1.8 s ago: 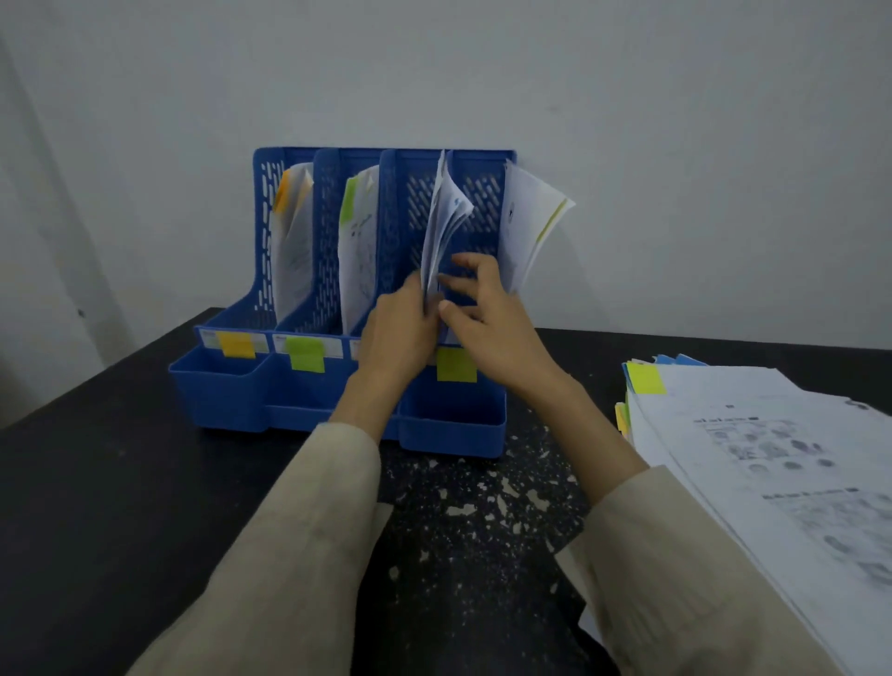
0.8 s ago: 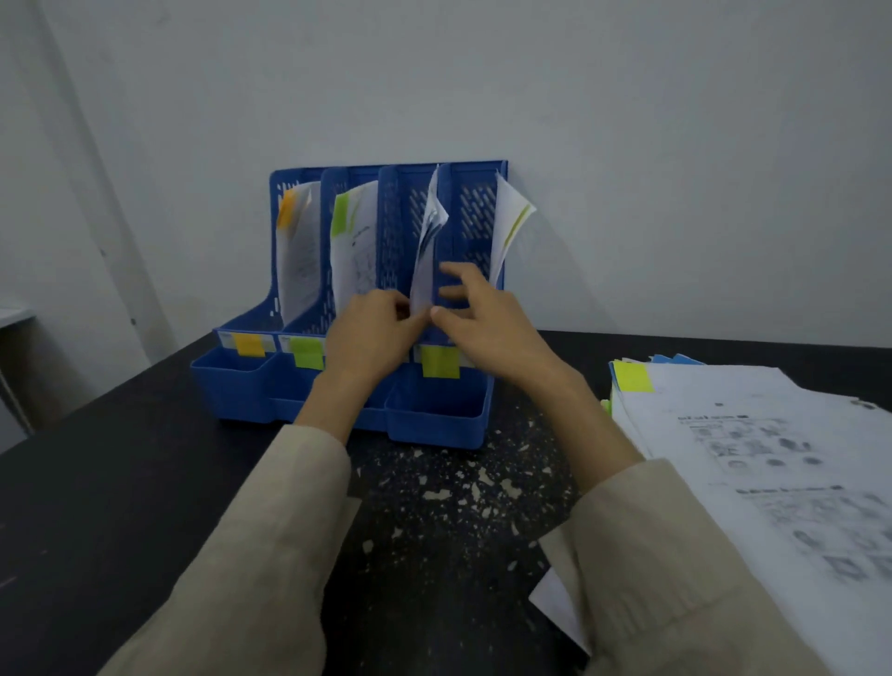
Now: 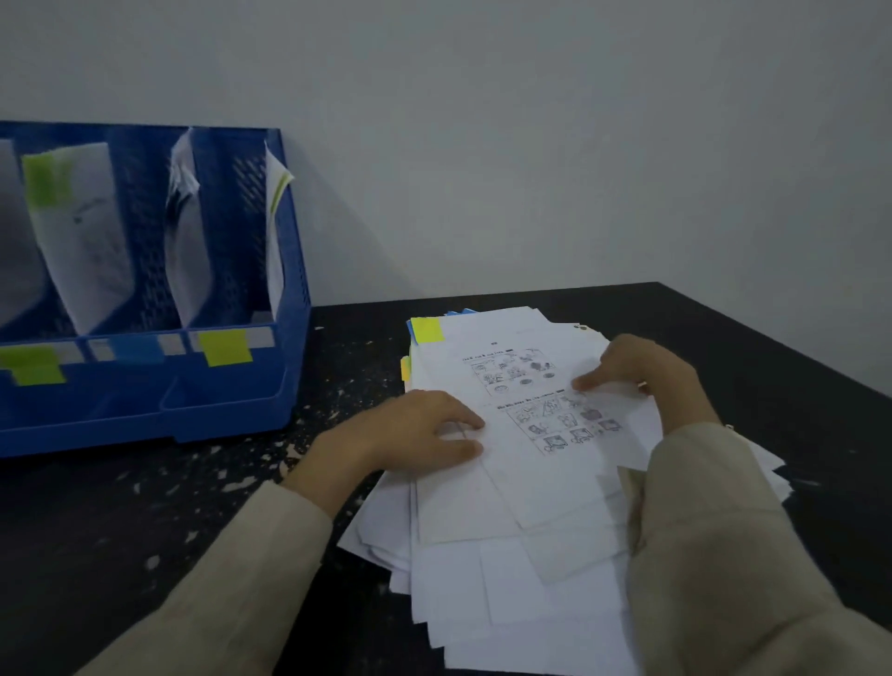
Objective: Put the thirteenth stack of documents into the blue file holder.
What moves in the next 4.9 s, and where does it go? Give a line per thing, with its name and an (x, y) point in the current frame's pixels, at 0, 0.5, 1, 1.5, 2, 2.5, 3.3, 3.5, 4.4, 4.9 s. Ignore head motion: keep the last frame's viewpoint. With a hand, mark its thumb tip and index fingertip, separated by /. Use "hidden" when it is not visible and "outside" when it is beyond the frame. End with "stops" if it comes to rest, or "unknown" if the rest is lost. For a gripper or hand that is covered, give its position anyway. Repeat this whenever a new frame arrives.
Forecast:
illustrated worksheet with yellow tab: (530, 400) (550, 378) (483, 262) (288, 225) (36, 195) (119, 134) (64, 135) (178, 137) (246, 207) (218, 169)
left hand: (479, 445)/(486, 422) (488, 450)/(490, 403) (414, 317)/(413, 291) (156, 182)/(178, 123) outside (53, 188)/outside outside (126, 194)/(85, 29) (244, 289)/(273, 252) (219, 265)/(250, 215)
right hand: (571, 388)/(604, 369) (598, 335)/(608, 332) (577, 245)/(571, 250) (403, 226)/(391, 213) (244, 258)/(268, 206) (263, 269)/(273, 213) (247, 292)/(262, 218) (247, 287)/(255, 216) (263, 278)/(271, 219) (264, 279)/(274, 220)

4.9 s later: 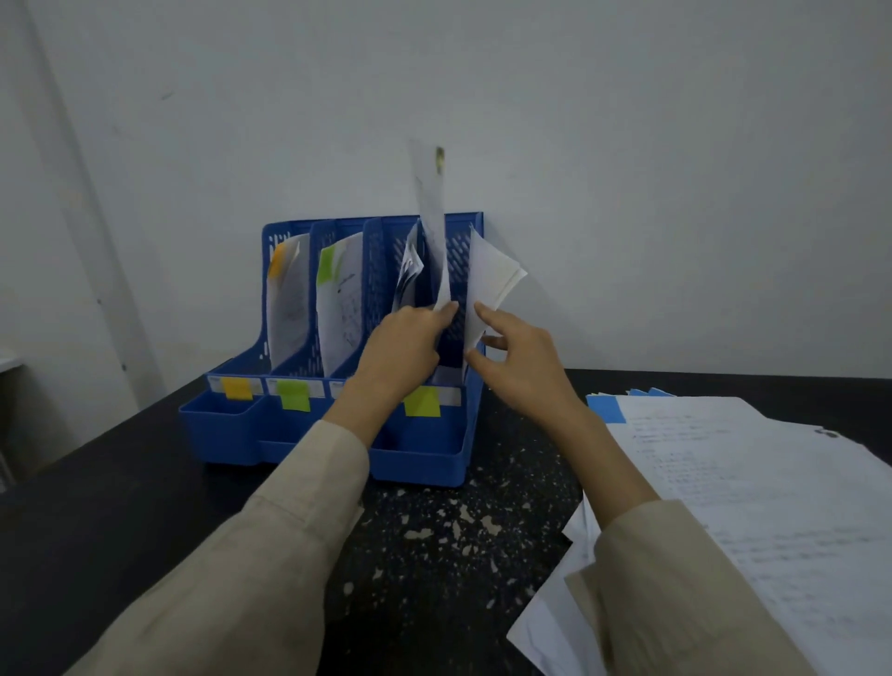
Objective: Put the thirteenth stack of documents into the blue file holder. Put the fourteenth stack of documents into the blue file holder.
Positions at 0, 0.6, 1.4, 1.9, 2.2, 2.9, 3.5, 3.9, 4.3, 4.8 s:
illustrated worksheet with yellow tab: (436, 251) (455, 281) (460, 308) (463, 302) (474, 301) (476, 288) stops
stamped text sheet with blue tab: (746, 509) (746, 509) (746, 509) (746, 509) (746, 509) (728, 504) (744, 477) (744, 413) (697, 370) (462, 336)
left hand: (426, 329)/(455, 288) (460, 319)/(437, 330) (453, 321)/(454, 348) (461, 325)/(467, 334) (459, 323)/(452, 325) (617, 525)/(635, 515) (616, 533)/(638, 513) (617, 499)/(633, 482) (607, 405)/(622, 367) (405, 332)/(442, 292)
right hand: (463, 346)/(476, 294) (465, 337)/(476, 294) (476, 335)/(476, 292) (476, 334)/(474, 315) (504, 333)/(493, 326) (809, 471)/(863, 472) (839, 434)/(851, 440) (852, 390)/(857, 417) (793, 368)/(770, 350) (580, 349)/(568, 342)

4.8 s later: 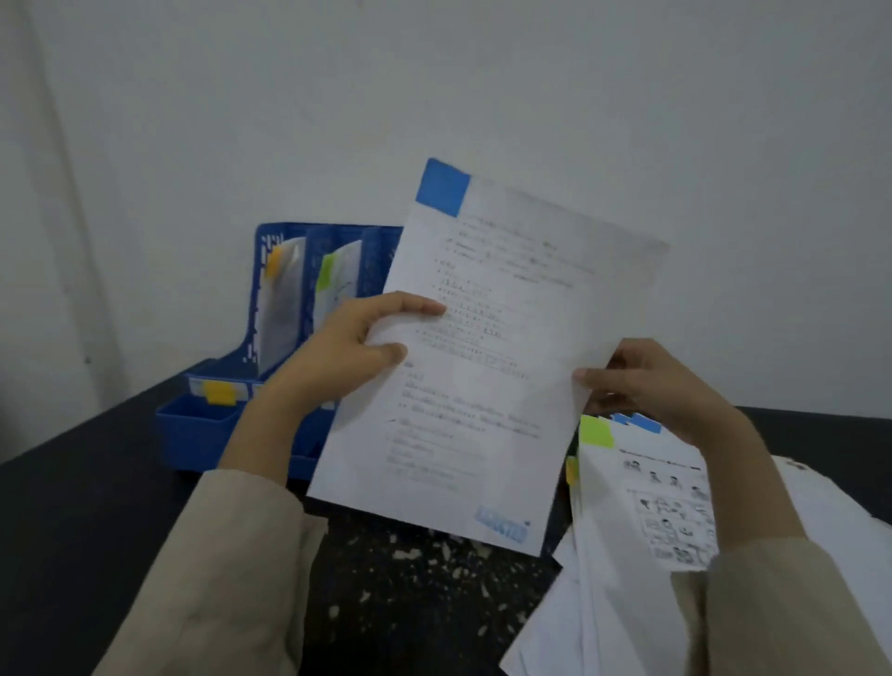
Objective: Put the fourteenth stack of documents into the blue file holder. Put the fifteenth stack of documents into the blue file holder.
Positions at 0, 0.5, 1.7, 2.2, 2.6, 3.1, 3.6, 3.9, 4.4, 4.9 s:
stamped text sheet with blue tab: (477, 355) (272, 318) (290, 236) (384, 237) (402, 286) (390, 295) (394, 304) (393, 307) (402, 315) (408, 308)
left hand: (407, 345)/(449, 308) (164, 317)/(210, 250) (235, 256)/(229, 172) (356, 267)/(364, 194) (386, 353)/(395, 298) (385, 359)/(397, 332) (375, 360)/(372, 380) (376, 360)/(374, 384) (397, 375)/(383, 400) (487, 362)/(467, 386)
right hand: (576, 372)/(565, 364) (395, 345)/(386, 325) (382, 358)/(397, 308) (383, 360)/(400, 309) (385, 357)/(401, 308) (390, 357)/(403, 309) (389, 357)/(404, 311) (387, 360)/(404, 313) (403, 372)/(401, 338) (517, 353)/(509, 361)

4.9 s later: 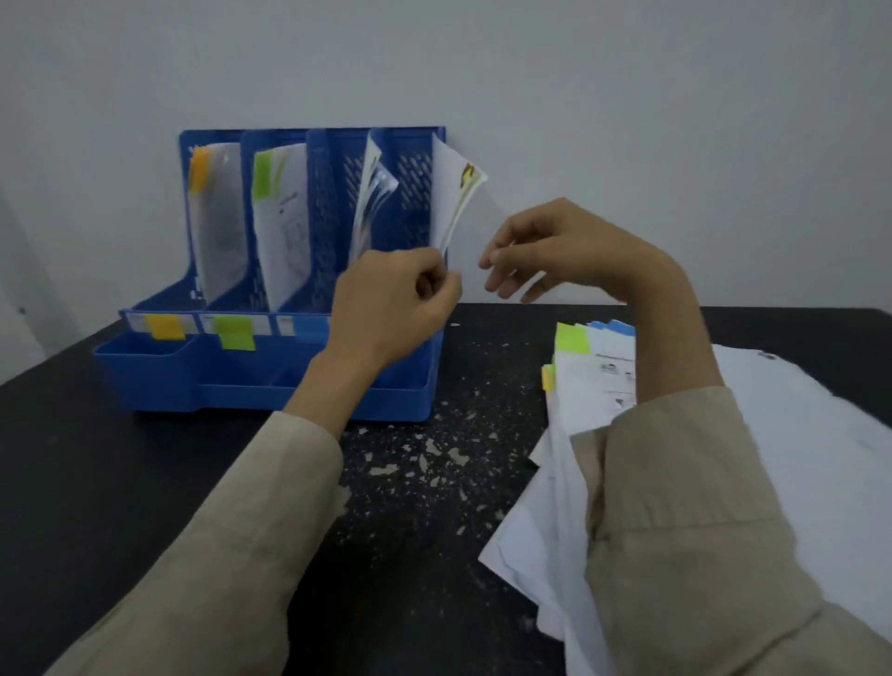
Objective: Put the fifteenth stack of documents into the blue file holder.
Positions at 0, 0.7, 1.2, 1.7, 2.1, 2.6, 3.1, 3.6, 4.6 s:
illustrated worksheet with green tab: (613, 397) (691, 447) (690, 430) (703, 372) (640, 345) (419, 282) (151, 306) (35, 271) (206, 48)
left hand: (458, 267)/(438, 296) (590, 460)/(605, 422) (595, 467)/(611, 416) (596, 437)/(590, 394) (554, 343)/(570, 305) (330, 260)/(373, 237) (43, 267)/(70, 208) outside outside
right hand: (490, 255)/(482, 265) (738, 393)/(795, 382) (771, 344)/(778, 342) (825, 286)/(815, 286) (750, 253)/(747, 255) (560, 204)/(544, 178) (308, 261)/(298, 235) (228, 255)/(230, 208) (253, 260)/(280, 210)

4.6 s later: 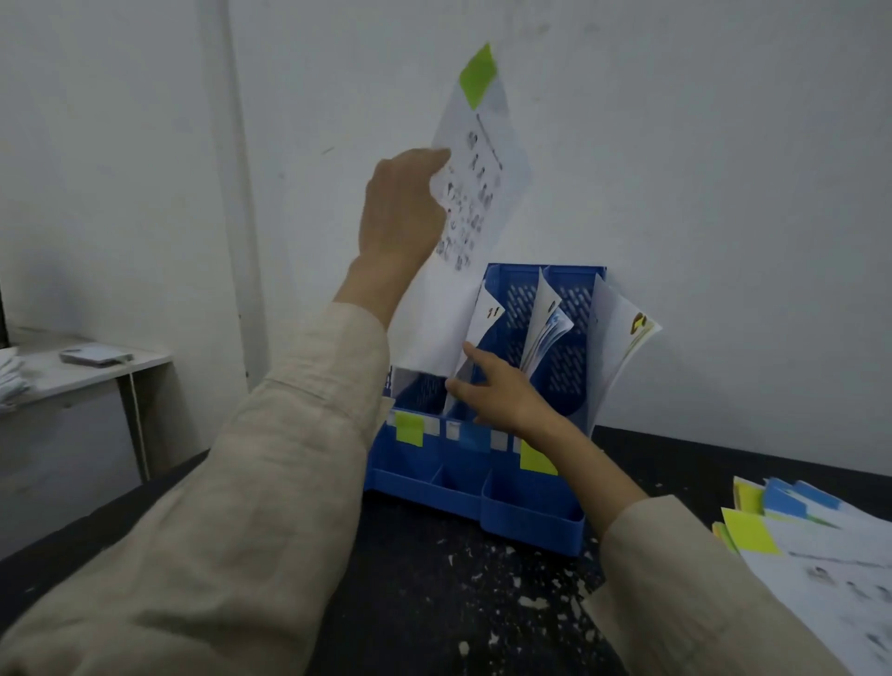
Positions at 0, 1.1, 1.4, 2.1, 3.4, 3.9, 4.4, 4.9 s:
illustrated worksheet with green tab: (460, 237) (459, 316) (463, 328) (475, 323) (458, 331) (461, 332) (453, 318) (469, 333)
left hand: (409, 194)/(433, 148) (446, 391)/(451, 399) (440, 334)/(426, 309) (428, 356)/(439, 329) (420, 350)/(417, 360) (443, 390)/(434, 409) (420, 316)/(417, 315) (443, 386)/(446, 399)
right hand: (446, 376)/(467, 335) (455, 385)/(473, 341) stops

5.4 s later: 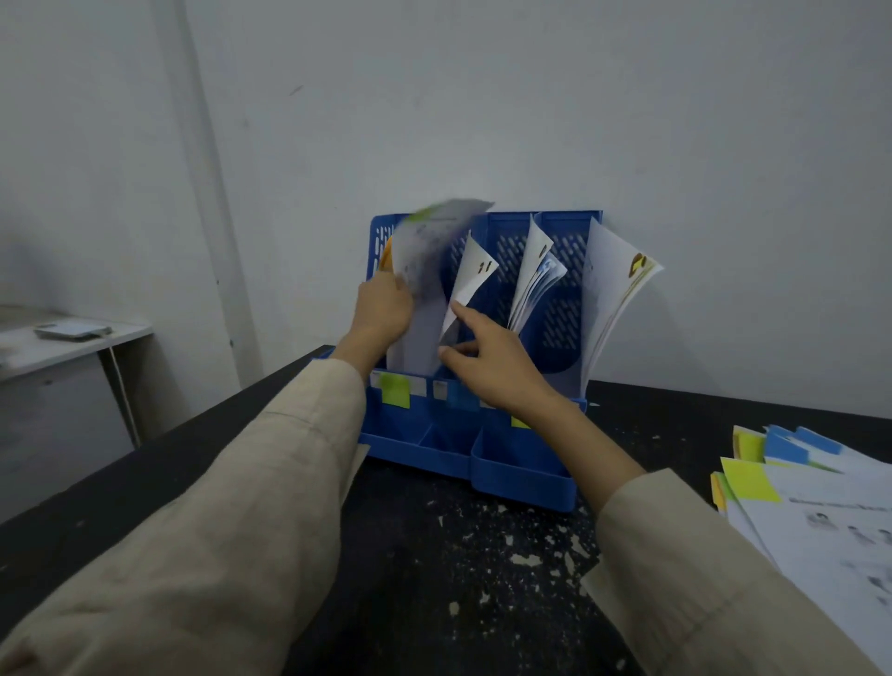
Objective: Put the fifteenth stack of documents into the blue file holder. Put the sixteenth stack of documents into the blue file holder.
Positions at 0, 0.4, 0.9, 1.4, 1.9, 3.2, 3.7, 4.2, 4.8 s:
illustrated worksheet with green tab: (422, 279) (440, 276) (444, 290) (440, 287) (449, 300) (449, 300) (449, 300) hidden hidden
cartoon worksheet with yellow tab: (843, 569) (843, 569) (843, 569) (843, 569) (843, 569) outside (730, 429) (537, 321) (493, 270)
left hand: (395, 274)/(397, 293) (415, 291)/(425, 305) (439, 338)/(446, 353) (436, 316)/(433, 348) (444, 322)/(427, 290) (772, 580)/(760, 607) (604, 360)/(611, 379) (439, 259)/(441, 286) (395, 204)/(399, 233)
right hand: (440, 344)/(453, 291) (440, 345)/(451, 292) (442, 345)/(453, 294) (438, 348)/(450, 295) (516, 374)/(507, 365) outside (849, 338)/(830, 326) (653, 284)/(640, 275) (592, 334)/(611, 292)

